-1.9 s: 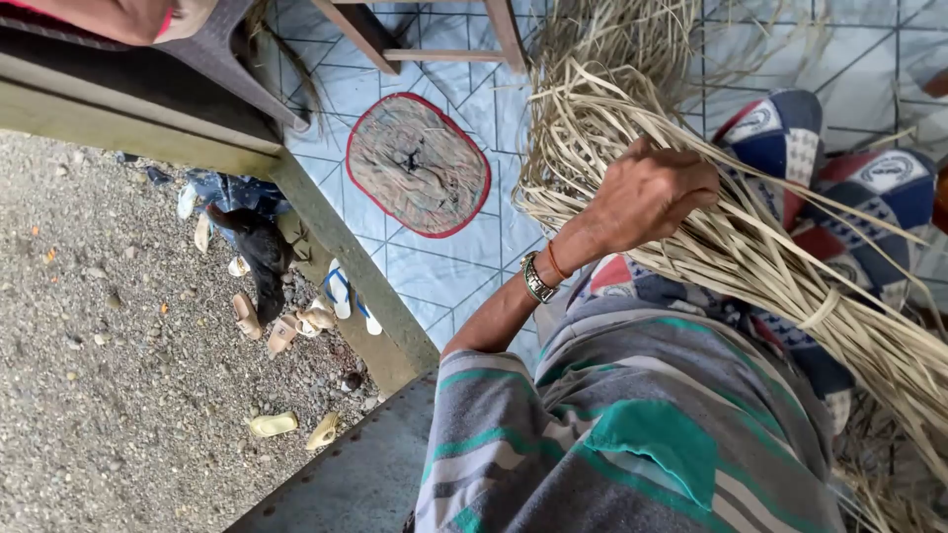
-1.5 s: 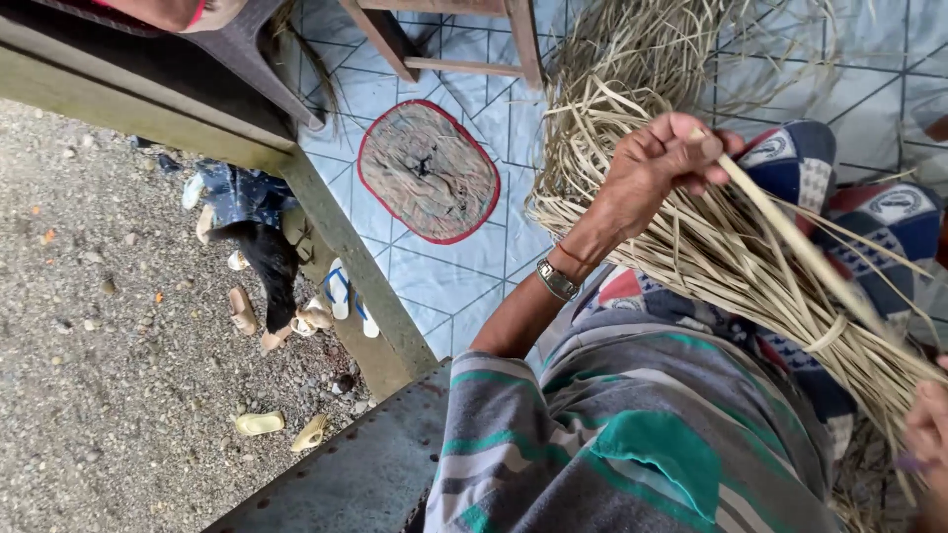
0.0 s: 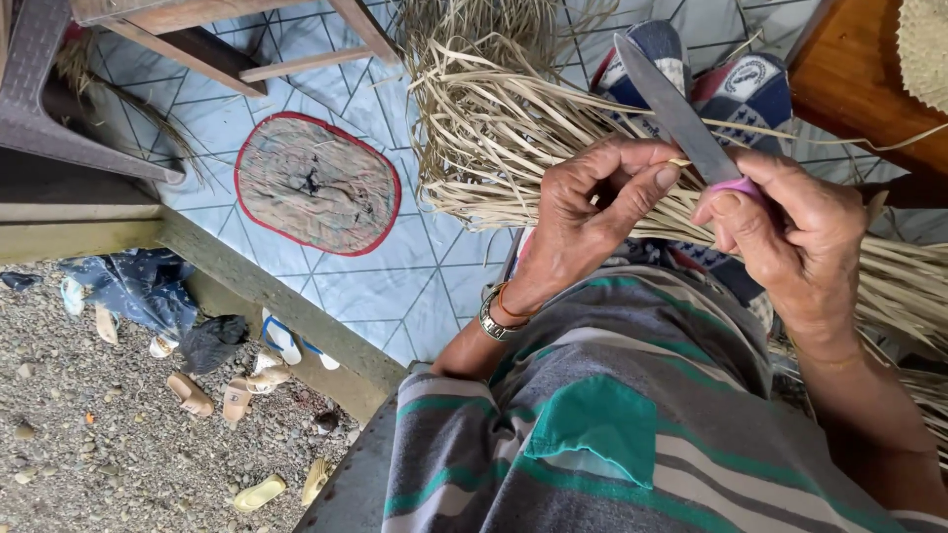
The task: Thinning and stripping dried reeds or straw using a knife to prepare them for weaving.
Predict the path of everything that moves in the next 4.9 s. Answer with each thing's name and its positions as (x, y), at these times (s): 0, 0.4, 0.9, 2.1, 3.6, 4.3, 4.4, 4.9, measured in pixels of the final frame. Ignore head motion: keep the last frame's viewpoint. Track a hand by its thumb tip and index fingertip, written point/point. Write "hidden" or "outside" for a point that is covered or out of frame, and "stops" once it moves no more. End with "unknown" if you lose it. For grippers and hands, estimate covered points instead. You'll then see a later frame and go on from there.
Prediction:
knife with purple handle: (693, 139) (699, 145) (705, 142) (724, 143) (735, 146) (726, 152) (724, 153) (719, 160)
dried reed strip: (678, 161) (687, 166) (694, 163) (706, 164) (719, 165) (717, 165) stops
left hand: (666, 179)/(677, 156) (676, 181)/(688, 161) (683, 179)/(693, 160) (694, 177)/(705, 161) (705, 177)/(716, 163) stops
right hand: (717, 187)/(701, 206) (720, 191)/(705, 200) (729, 184)/(706, 206) (742, 180)/(718, 206) (748, 183)/(726, 203) (742, 185)/(723, 201) (741, 183)/(721, 193) (740, 190)/(719, 184)

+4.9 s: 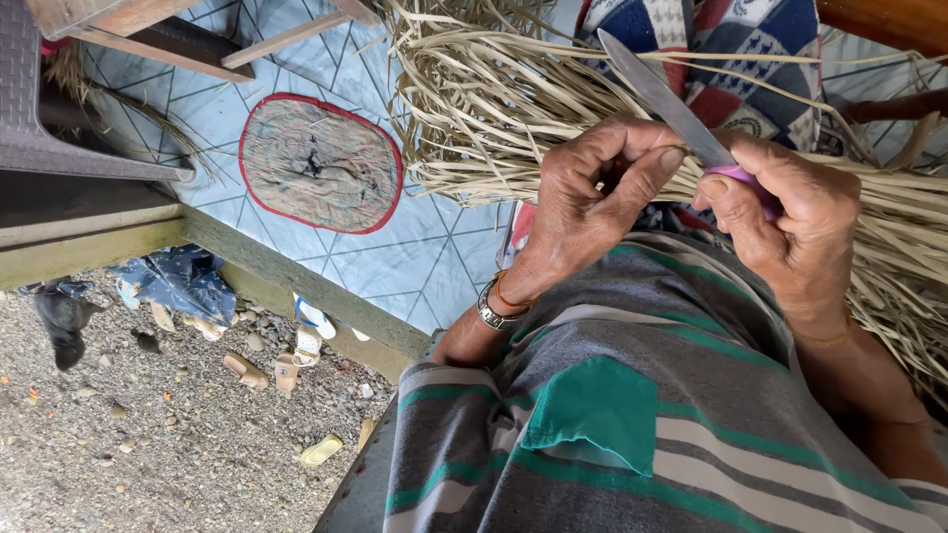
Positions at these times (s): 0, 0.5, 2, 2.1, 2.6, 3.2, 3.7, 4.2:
left hand: (668, 160)/(683, 142) (671, 155)/(679, 151) (664, 157)/(675, 143) (668, 156)/(678, 142) (662, 152)/(662, 160) (666, 154)/(679, 143) (661, 150)/(664, 156) (658, 142)/(661, 156)
right hand: (721, 170)/(699, 160) (718, 176)/(697, 141) (721, 172)/(705, 164) (725, 173)/(706, 156) (727, 183)/(713, 144) (730, 177)/(713, 155) (730, 176)/(718, 152) (724, 180)/(710, 149)

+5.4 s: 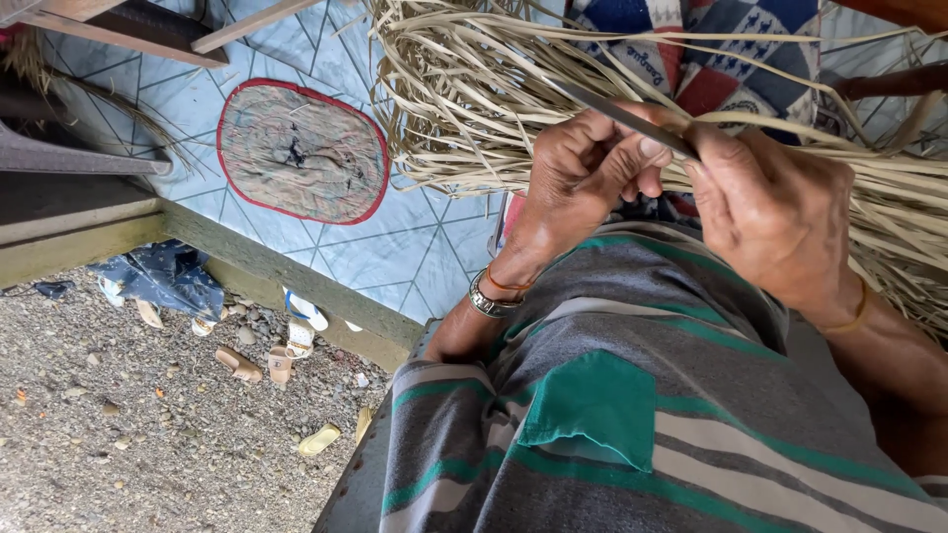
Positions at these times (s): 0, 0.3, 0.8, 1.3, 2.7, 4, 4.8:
knife with purple handle: (662, 136) (780, 90) (769, 106) (811, 94) (880, 89) (940, 73) (904, 91)
dried reed strip: (675, 136) (711, 148) (729, 162) (746, 160) (778, 155) (823, 134) (782, 154)
left hand: (656, 142)/(671, 126) (684, 161)/(697, 133) (714, 172)/(718, 153) (738, 158)/(742, 170) (759, 170)/(761, 176) (809, 161)/(783, 171) (770, 174)/(770, 186)
right hand: (690, 157)/(687, 121) (735, 152)/(728, 124) (741, 156)/(735, 177) (758, 148)/(747, 153) (809, 119)/(804, 129) (857, 90)/(848, 105) (808, 108)/(802, 139)

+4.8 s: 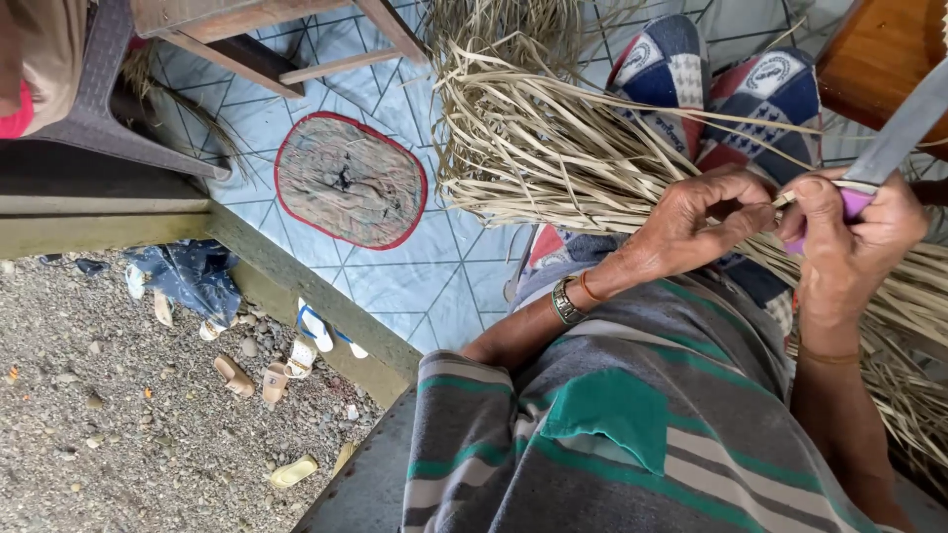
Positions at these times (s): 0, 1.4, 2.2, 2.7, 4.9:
knife with purple handle: (877, 160) (932, 134) (897, 133) (918, 132) hidden
dried reed strip: (781, 200) (823, 178) (837, 170) (852, 156) (447, 178)
left hand: (770, 212)/(770, 223) (776, 209)/(781, 217) (807, 197)/(796, 213) (819, 194)/(791, 211) (285, 159)/(279, 155)
right hand: (802, 165)/(798, 192) (875, 143)/(865, 163) (853, 153)/(834, 168) (881, 130)/(870, 162) unknown

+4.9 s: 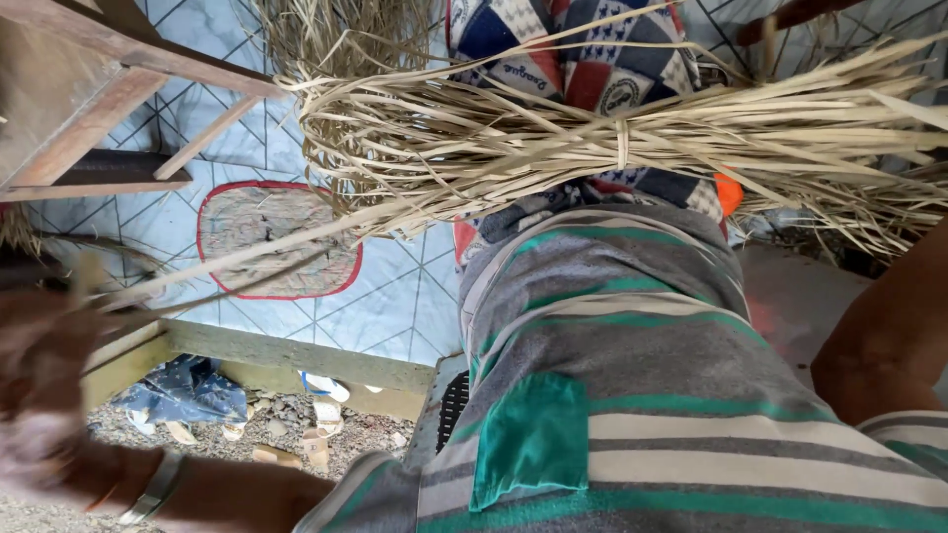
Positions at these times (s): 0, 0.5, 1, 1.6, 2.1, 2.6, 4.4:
dried reed strip: (296, 237) (317, 241) (594, 138) (673, 118) (679, 107) (776, 114) hidden
left hand: (98, 312)/(87, 313) (189, 234)/(193, 231) (545, 123)/(557, 115) (639, 130)/(637, 120) (647, 129)/(641, 119) (765, 176)/(762, 188) (768, 298)/(762, 286)

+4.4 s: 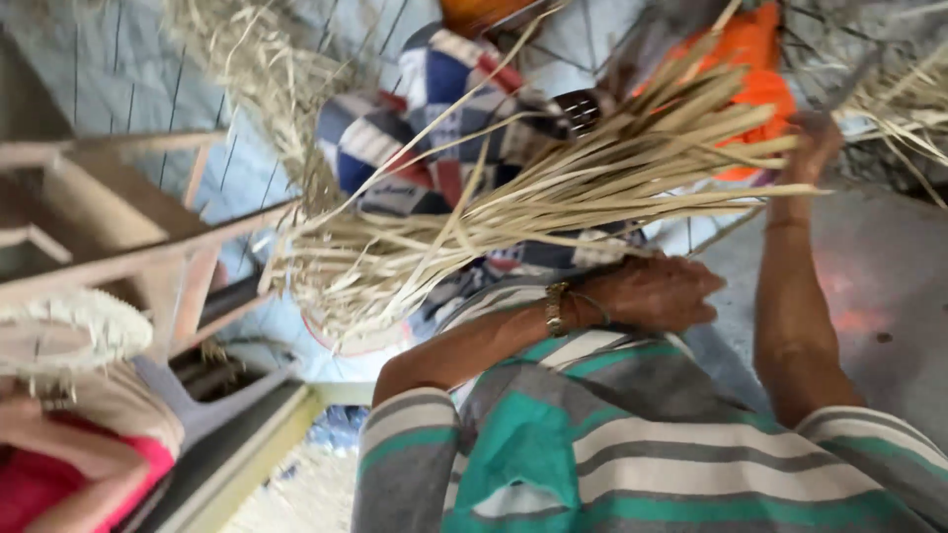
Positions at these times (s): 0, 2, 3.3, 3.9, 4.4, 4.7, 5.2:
knife with purple handle: hidden hidden (546, 131) (454, 296) (477, 241) (553, 197) (744, 130)
dried reed strip: hidden (452, 119) (426, 216) (499, 147) (486, 175) (489, 160) (570, 231)
left hand: (710, 306)/(714, 285) (396, 174)/(373, 124) (333, 268)/(331, 259) (428, 263)/(423, 244) (397, 298)/(393, 270) (389, 294)/(395, 266) (399, 345)/(407, 328)
right hand: (804, 117)/(801, 115) (784, 134)/(787, 106) (559, 165)/(574, 145) (411, 314)/(393, 279) (458, 281)/(437, 265) (519, 224)/(503, 242) (683, 116)/(658, 138)

